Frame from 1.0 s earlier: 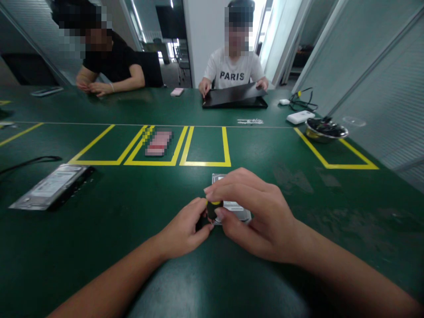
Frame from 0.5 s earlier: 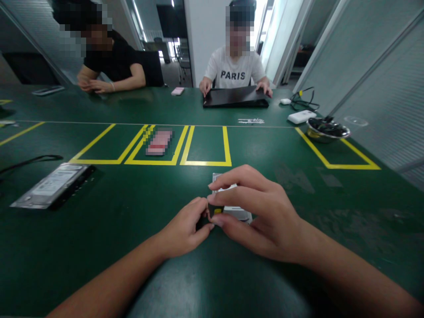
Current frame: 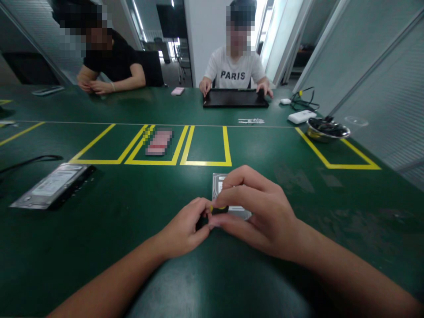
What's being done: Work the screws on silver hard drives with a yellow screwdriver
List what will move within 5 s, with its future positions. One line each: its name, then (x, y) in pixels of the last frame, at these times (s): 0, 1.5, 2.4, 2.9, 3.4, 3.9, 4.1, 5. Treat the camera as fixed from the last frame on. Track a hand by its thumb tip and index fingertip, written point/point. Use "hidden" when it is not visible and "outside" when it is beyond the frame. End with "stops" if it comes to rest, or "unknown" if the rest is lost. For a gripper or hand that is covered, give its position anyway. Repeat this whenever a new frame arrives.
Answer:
yellow and black screwdriver: (217, 209) (212, 212) (213, 213) (211, 214) (209, 214) (210, 214) stops
right hand: (214, 223)/(212, 206) (222, 217)/(206, 210) (216, 222)/(207, 210) (218, 223)/(206, 210) (217, 227)/(205, 212) (217, 226)/(205, 209) (218, 226)/(204, 211) (222, 217)/(206, 206)

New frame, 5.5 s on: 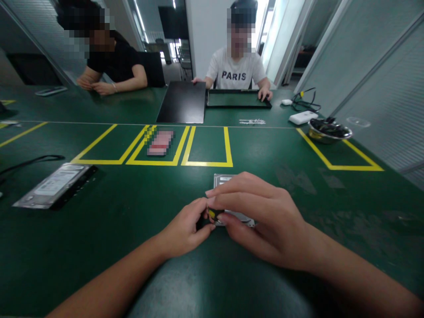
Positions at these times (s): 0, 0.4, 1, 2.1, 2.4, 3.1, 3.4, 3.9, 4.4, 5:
yellow and black screwdriver: (213, 214) (214, 214) (215, 214) (220, 207) (307, 172) (331, 206) (336, 206) stops
left hand: (212, 224)/(214, 216) (212, 224)/(216, 213) (213, 224)/(218, 212) (210, 226)/(214, 218) (210, 227)/(216, 225) stops
right hand: (227, 217)/(207, 209) (224, 218)/(207, 209) (218, 226)/(209, 211) (235, 212)/(217, 194) (324, 171)/(324, 159) (335, 216)/(338, 211) (338, 213)/(342, 209) (334, 213)/(339, 207) stops

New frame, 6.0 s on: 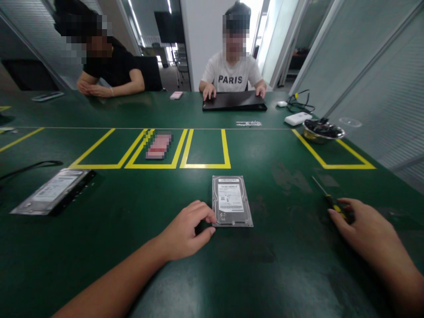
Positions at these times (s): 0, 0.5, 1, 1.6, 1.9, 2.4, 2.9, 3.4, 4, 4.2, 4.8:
left hand: (210, 229)/(215, 226) (212, 229)/(215, 225) (211, 228)/(215, 224) (203, 210)/(203, 214) (136, 188)/(135, 192) (87, 188)/(89, 186) (92, 189)/(94, 182) (97, 187)/(93, 191) (131, 176)/(122, 187) (177, 189)/(173, 195) (232, 220)/(239, 220)
right hand: (331, 207)/(338, 202) (271, 225)/(267, 192) (242, 234)/(234, 201) (243, 228)/(232, 204) (243, 228)/(233, 204) (243, 227)/(233, 204) (244, 228)/(232, 204) (243, 227)/(232, 204) (244, 228)/(233, 204) (246, 228)/(235, 201) (246, 229)/(240, 197)

